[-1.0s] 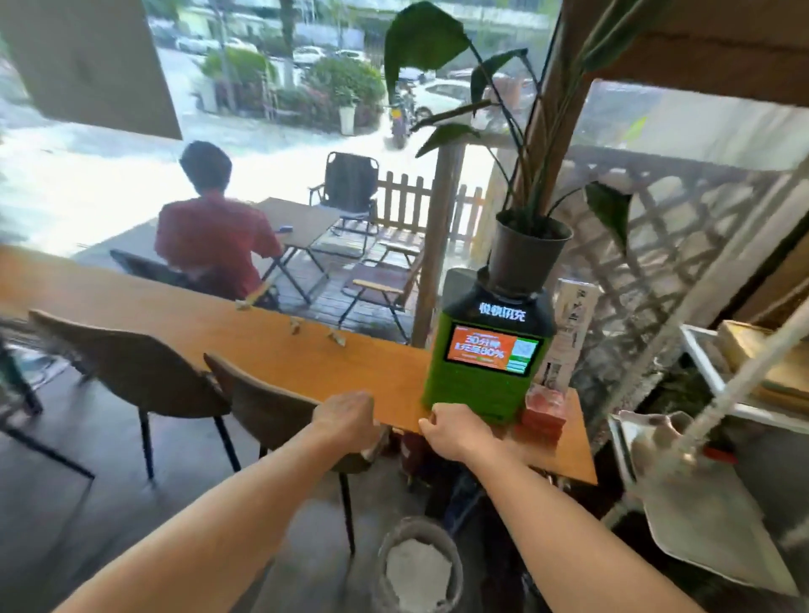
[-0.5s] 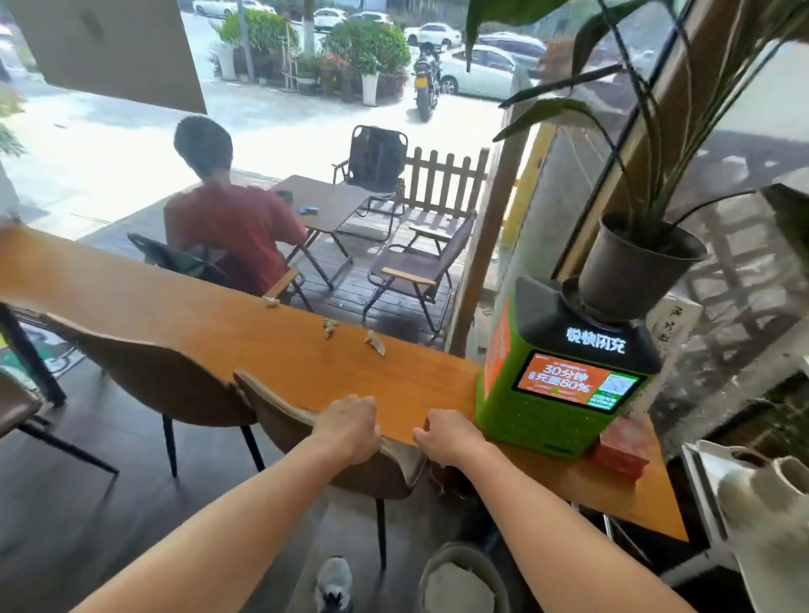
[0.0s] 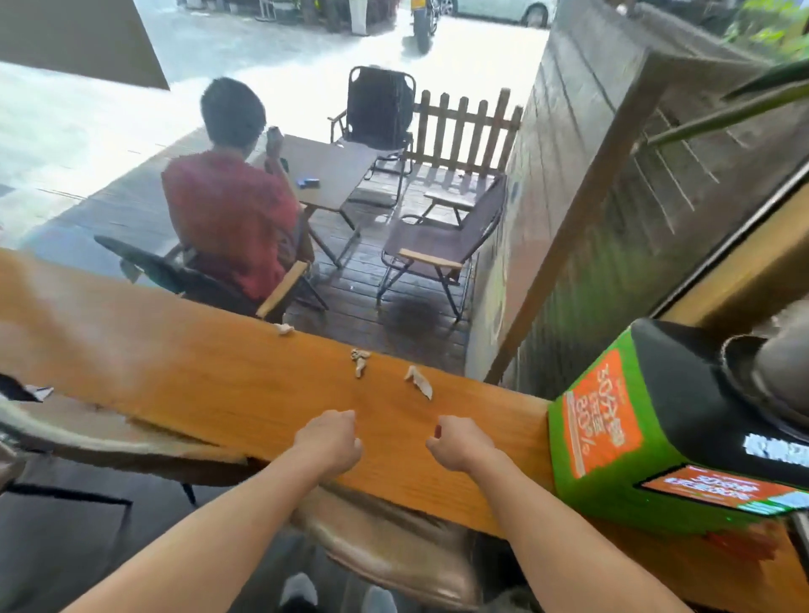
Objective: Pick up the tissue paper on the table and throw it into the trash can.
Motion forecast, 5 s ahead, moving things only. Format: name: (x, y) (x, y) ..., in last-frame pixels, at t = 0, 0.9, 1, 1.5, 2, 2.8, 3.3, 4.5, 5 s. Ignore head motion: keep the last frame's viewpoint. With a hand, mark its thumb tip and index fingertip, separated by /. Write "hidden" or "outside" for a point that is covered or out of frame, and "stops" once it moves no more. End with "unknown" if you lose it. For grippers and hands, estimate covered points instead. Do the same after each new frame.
crumpled printed tissue: (360, 354) (360, 354) (360, 354) (360, 354) (354, 359) (449, 490) outside outside outside
long twisted tissue: (420, 380) (420, 380) (413, 378) (389, 377) hidden hidden hidden hidden hidden
left hand: (356, 434)/(348, 435) (365, 364)/(367, 354) (361, 371)/(366, 363) (343, 371)/(342, 371) (288, 320)/(290, 316) (357, 404)/(361, 412) (527, 587)/(530, 576) outside outside
right hand: (429, 435)/(437, 436) (414, 374)/(410, 361) (417, 385)/(410, 376) (393, 368)/(389, 372) (347, 352)/(349, 349) (399, 422)/(389, 424) outside outside outside

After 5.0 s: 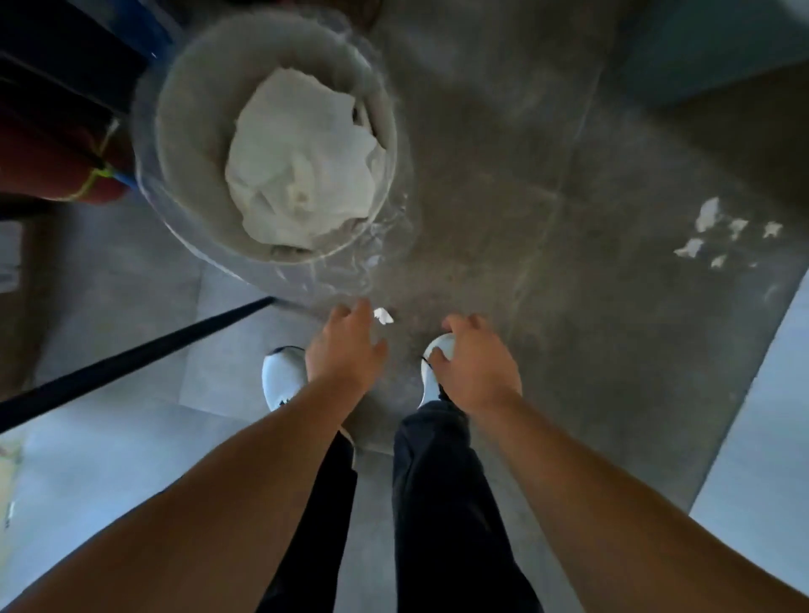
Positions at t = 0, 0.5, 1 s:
crumpled printed tissue: (383, 316) (387, 324) (411, 351)
left hand: (382, 337)/(369, 320) (383, 325)/(384, 320) (414, 359)/(421, 352)
right hand: (434, 346)/(441, 326) (435, 359)/(438, 346) (470, 333)/(472, 308)

